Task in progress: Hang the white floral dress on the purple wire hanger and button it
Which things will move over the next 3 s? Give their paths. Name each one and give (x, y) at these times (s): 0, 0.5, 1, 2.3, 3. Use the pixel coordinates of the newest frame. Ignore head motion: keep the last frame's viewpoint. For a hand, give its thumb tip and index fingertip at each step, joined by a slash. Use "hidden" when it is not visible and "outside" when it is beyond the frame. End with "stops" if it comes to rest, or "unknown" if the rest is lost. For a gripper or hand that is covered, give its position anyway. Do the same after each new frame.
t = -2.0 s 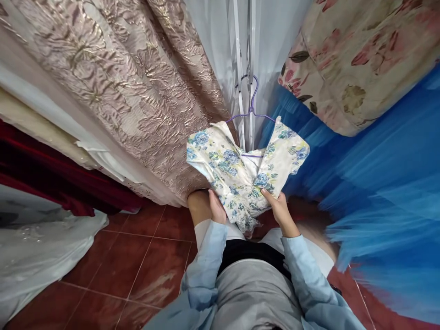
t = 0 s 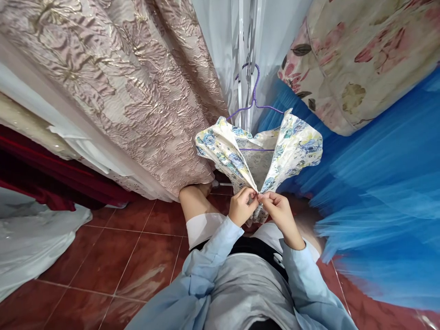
white floral dress: (260, 165) (252, 161) (246, 158) (256, 163) (267, 202)
right hand: (257, 196)/(263, 206) (255, 169)/(257, 179) (253, 119)/(256, 128) (243, 175)/(244, 179) (274, 179)/(273, 183)

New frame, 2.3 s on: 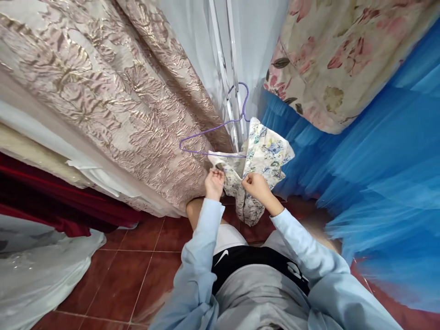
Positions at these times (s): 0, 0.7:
white floral dress: (256, 170) (269, 207)
right hand: (244, 183)/(245, 186) (271, 185)/(273, 188)

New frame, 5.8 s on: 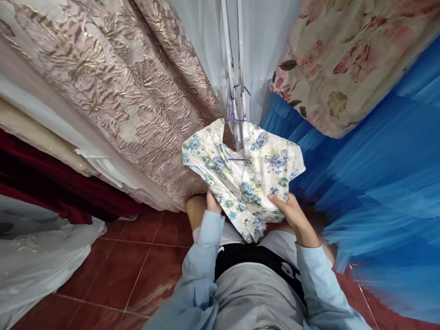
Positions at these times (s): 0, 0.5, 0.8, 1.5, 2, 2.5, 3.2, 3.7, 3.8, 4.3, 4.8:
white floral dress: (245, 179) (254, 170) (257, 171) (246, 168) (249, 167) (244, 167) (238, 161) (255, 180) (258, 194) (269, 202) (250, 178)
right hand: (267, 196)/(265, 193) (271, 199)/(271, 193) (279, 190)/(290, 180) (246, 200)/(252, 207) (251, 186)/(253, 190) (236, 140)/(238, 146) (239, 172)/(241, 177) (245, 190)/(248, 194) (252, 197)/(250, 198) (279, 168)/(279, 173) (264, 126)/(268, 133)

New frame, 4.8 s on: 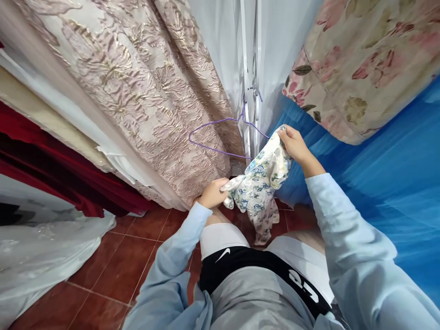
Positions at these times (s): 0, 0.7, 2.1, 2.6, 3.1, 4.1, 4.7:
white floral dress: (260, 182) (244, 164) hidden hidden (260, 182) (264, 168) (262, 168)
purple wire hanger: (238, 131) (238, 131) hidden hidden (259, 126) stops
left hand: (226, 191)/(227, 193) (193, 129)/(196, 132) unknown
right hand: (276, 131)/(279, 138) (274, 133)/(275, 137) (255, 195)/(251, 178) (275, 201)/(282, 193) (274, 205)/(272, 194) (269, 203)/(271, 197) (267, 206)/(270, 213)

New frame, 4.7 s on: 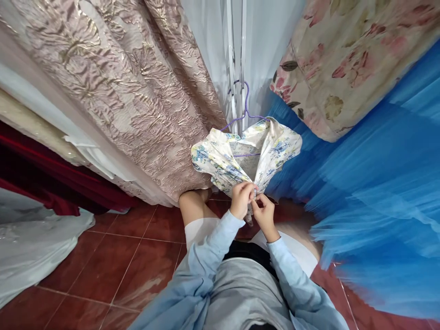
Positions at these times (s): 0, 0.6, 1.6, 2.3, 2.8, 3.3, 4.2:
white floral dress: (247, 163) (250, 165) (243, 164) (248, 169) (253, 167) (253, 178) (269, 196)
left hand: (255, 185)/(257, 190) (244, 130)/(242, 137) (232, 128)/(225, 124) (191, 144)/(190, 144) (205, 136)/(204, 135) unknown
right hand: (252, 200)/(255, 207) (244, 201)/(248, 207) (238, 153)/(240, 160) (239, 181)/(241, 186) (238, 190)/(239, 193) (238, 194)/(239, 194) (280, 166)/(282, 167)

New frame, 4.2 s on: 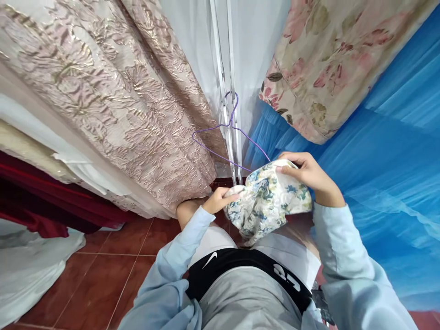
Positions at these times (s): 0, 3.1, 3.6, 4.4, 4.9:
white floral dress: (267, 200) (211, 180) (227, 179) (248, 178) (248, 179)
right hand: (274, 170)/(276, 171) (224, 212)/(226, 220) (262, 187)/(280, 175) (260, 197)/(260, 184) (262, 196)/(263, 185)

